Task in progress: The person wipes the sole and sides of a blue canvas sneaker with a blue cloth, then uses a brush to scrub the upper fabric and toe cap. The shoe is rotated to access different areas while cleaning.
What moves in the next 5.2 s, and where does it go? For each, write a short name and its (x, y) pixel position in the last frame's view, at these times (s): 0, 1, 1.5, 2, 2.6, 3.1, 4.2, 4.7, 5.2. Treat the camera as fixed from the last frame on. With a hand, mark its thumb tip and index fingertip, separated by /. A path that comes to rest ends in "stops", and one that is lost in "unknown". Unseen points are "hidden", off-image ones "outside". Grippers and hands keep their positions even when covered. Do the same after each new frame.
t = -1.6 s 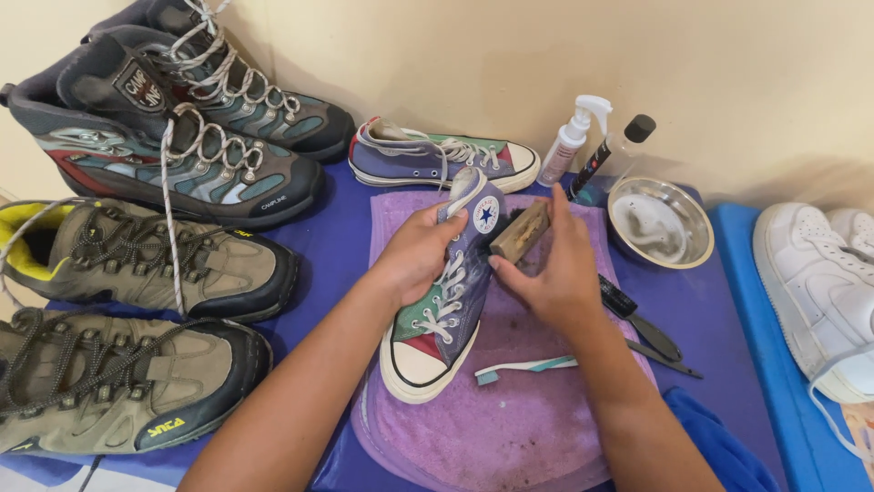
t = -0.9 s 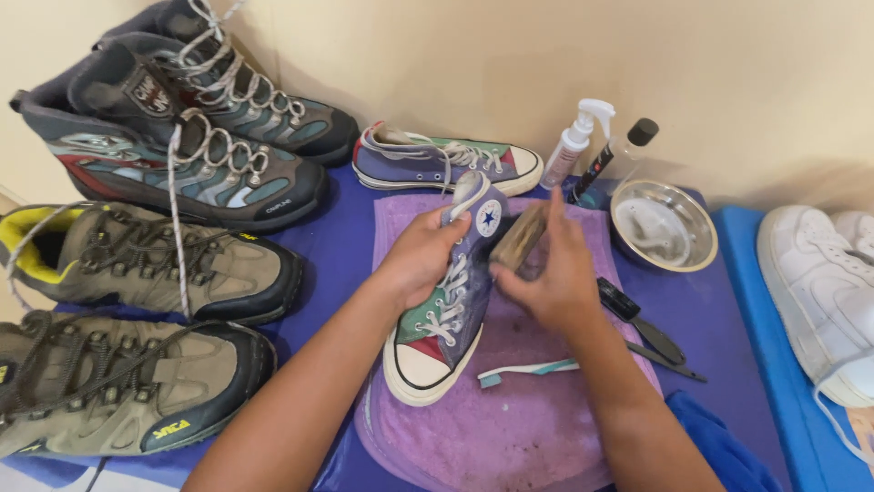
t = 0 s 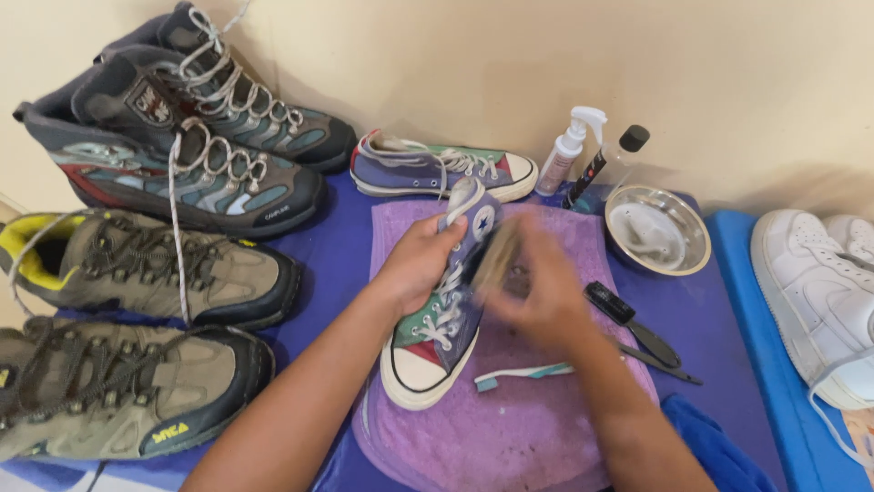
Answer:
blue multicolor high-top canvas sneaker: (445, 301) (446, 298) (445, 298) (445, 298) (447, 298) (447, 296) (446, 300) (454, 299) (456, 275)
wooden brush with black bristles: (494, 260) (513, 235) (518, 218) (495, 230) (506, 221) (518, 208) (496, 274) (565, 232) (699, 229)
left hand: (467, 214)/(482, 218) (468, 217)/(481, 221) (470, 216)/(484, 222) (470, 212)/(485, 216) (470, 217)/(483, 221) (468, 211)/(484, 221) (467, 208)/(481, 220) (483, 249)/(479, 236) (458, 209)/(462, 202)
right hand: (479, 285)/(536, 197) (483, 282)/(540, 193) (485, 273)/(545, 183) (468, 288)/(519, 196) (478, 274)/(535, 186) (481, 268)/(536, 186) (489, 314)/(520, 205) (537, 275)/(616, 186) (692, 219)/(748, 211)

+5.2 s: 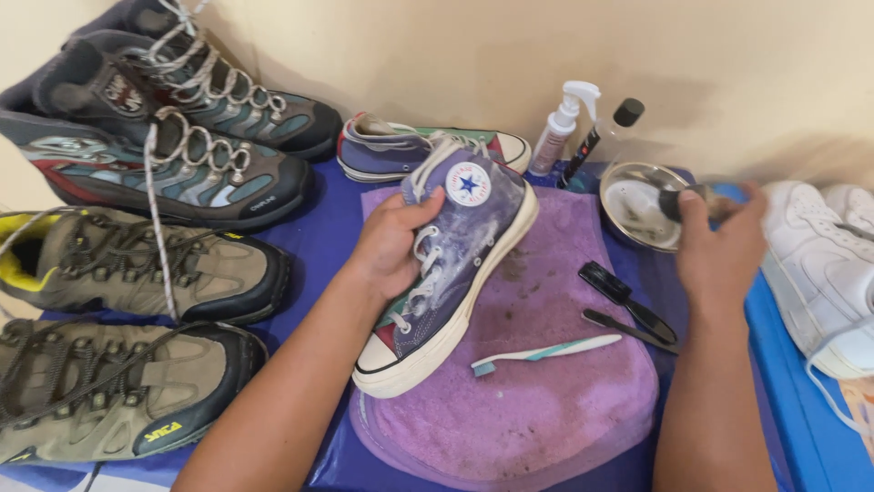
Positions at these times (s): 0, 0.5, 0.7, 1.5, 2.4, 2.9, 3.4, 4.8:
wooden brush with black bristles: (694, 204) (647, 212) (652, 215) (572, 242) (484, 268) (457, 331) (495, 253) (495, 252)
left hand: (446, 194)/(450, 187) (441, 190)/(447, 183) (441, 190)/(447, 188) (439, 189)/(450, 178) (446, 183)/(455, 195) (445, 185)/(451, 204) (458, 188)/(462, 217) (458, 191)/(466, 217)
right hand: (687, 194)/(743, 183) (651, 197)/(664, 204) (652, 195)/(668, 204) (616, 245)/(561, 205) (463, 306)/(483, 236) (438, 377)/(440, 285) (464, 300)/(483, 220) (464, 300)/(486, 221)

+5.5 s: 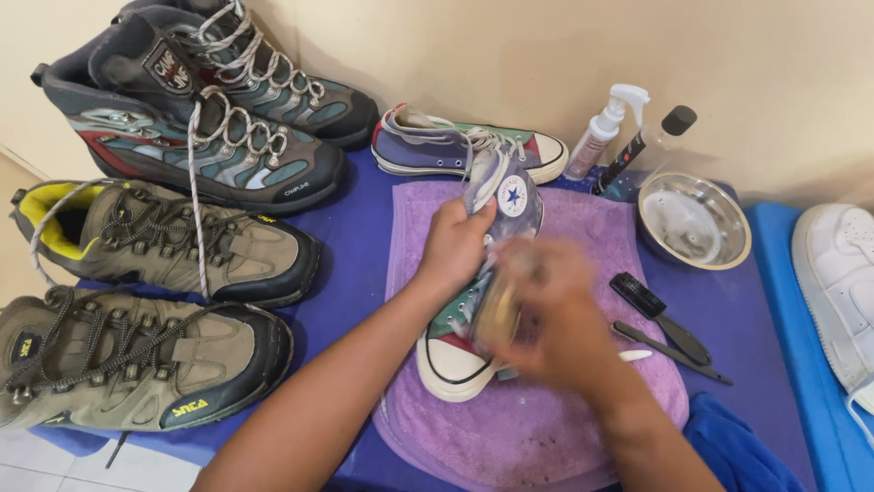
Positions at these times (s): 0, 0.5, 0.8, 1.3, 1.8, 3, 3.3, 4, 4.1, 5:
wooden brush with black bristles: (500, 306) (500, 305) (529, 267) (541, 260) (528, 265) (504, 295) (532, 264) (529, 265) (503, 294) (548, 250)
right hand: (479, 318)/(499, 250) (485, 322)/(516, 239) (501, 310)/(552, 222) (501, 302)/(558, 217) (502, 308)/(549, 213) (488, 325)/(527, 220) (504, 306)/(558, 215) (500, 312)/(559, 208) (488, 339)/(520, 225) (518, 307)/(574, 199)

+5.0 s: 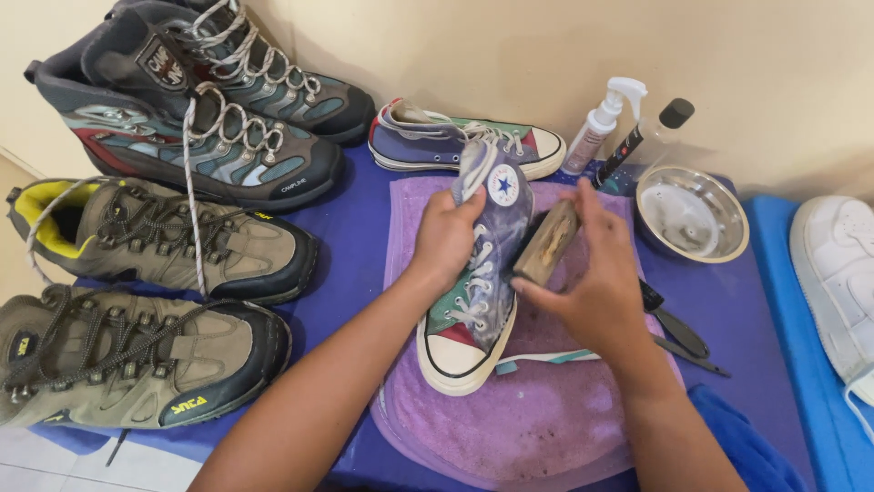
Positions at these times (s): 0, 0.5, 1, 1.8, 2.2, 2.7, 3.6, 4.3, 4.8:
blue multicolor high-top canvas sneaker: (479, 271) (473, 266) (473, 270) (479, 282) (475, 291) (474, 292) (482, 284) stops
wooden brush with black bristles: (545, 243) (528, 255) (531, 281) (572, 182) (524, 216) (523, 214) (704, 216) (721, 199) (718, 199)
left hand: (482, 187)/(495, 192) (475, 175)/(484, 190) (476, 186)/(486, 186) (506, 191)/(512, 215) (509, 190)/(535, 222) (496, 195)/(531, 227) (478, 183)/(498, 204) (479, 183)/(488, 219) (479, 184)/(492, 223)
right hand: (516, 300)/(571, 191) (506, 318)/(564, 190) (525, 328)/(544, 193) (529, 226)/(628, 140) (504, 262)/(588, 141) (501, 259)/(585, 134) (710, 201)/(749, 191) (716, 194)/(766, 182) (751, 208)/(754, 176)

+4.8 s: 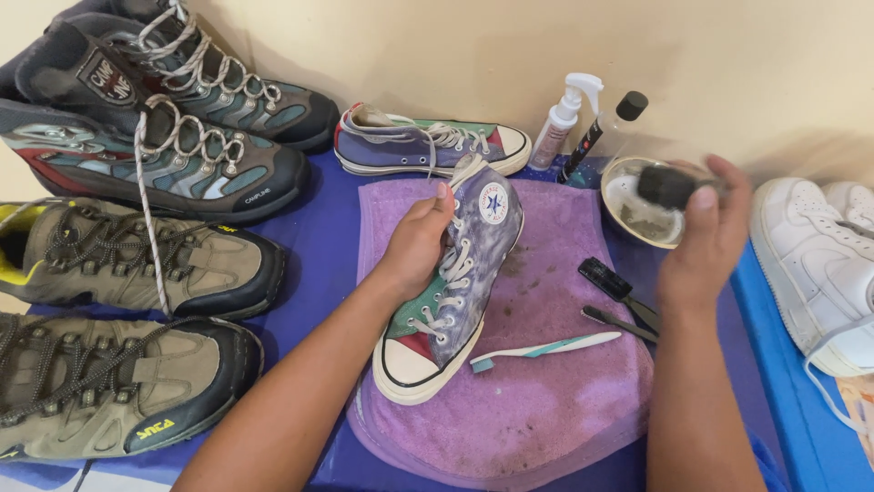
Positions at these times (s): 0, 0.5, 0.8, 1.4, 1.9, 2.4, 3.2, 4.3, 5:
blue multicolor high-top canvas sneaker: (455, 286) (451, 291) (449, 290) (447, 289) (452, 287) (449, 287) (448, 288) (438, 293) (438, 292)
wooden brush with black bristles: (673, 187) (518, 189) (520, 187) (489, 220) (529, 201) (516, 239) (513, 240) (470, 267) (462, 249)
left hand: (445, 184)/(461, 222) (458, 196)/(483, 230) (462, 195)/(489, 233) (464, 192)/(492, 226) (461, 183)/(483, 217) (456, 178)/(475, 215) (458, 178)/(478, 216) (473, 196)/(491, 210) (466, 184)/(506, 190)
right hand: (703, 194)/(706, 163) (519, 224)/(558, 147) (491, 243)/(563, 141) (472, 276)/(531, 150) (505, 242)/(574, 146) (492, 279)/(558, 173) (490, 281)/(544, 181) (448, 313)/(514, 198) (447, 289)/(522, 178)

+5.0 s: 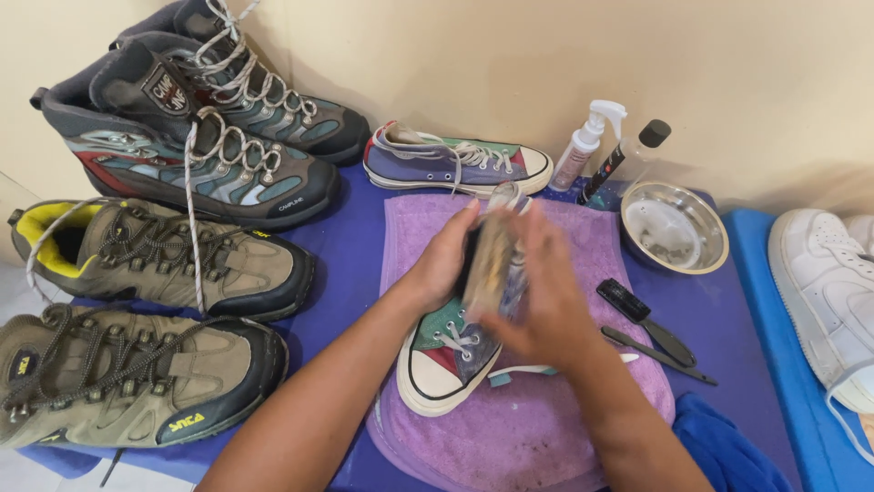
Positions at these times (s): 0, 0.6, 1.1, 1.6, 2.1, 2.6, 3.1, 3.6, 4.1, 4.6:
blue multicolor high-top canvas sneaker: (457, 306) (465, 302) (471, 301) (469, 303) (467, 303) (464, 305) (464, 304) (468, 295) (468, 269) (526, 211)
wooden brush with black bristles: (486, 265) (516, 229) (567, 239) (521, 229) (510, 236) (495, 255) (504, 245) (722, 226) stops
left hand: (490, 202)/(527, 209) (486, 194)/(525, 204) (493, 195)/(522, 207) (494, 189)/(536, 214) (489, 195)/(535, 206) (503, 198)/(531, 201) (490, 195)/(525, 213) (478, 206)/(496, 213) (471, 178)/(494, 181) (559, 149)/(568, 168)
right hand: (469, 303)/(548, 200) (489, 282)/(573, 189) (569, 273)/(623, 188) (499, 271)/(583, 180) (493, 282)/(573, 183) (482, 297)/(558, 187) (509, 281)/(583, 178) (759, 223)/(771, 215) (745, 220)/(757, 217) (747, 220)/(754, 219)

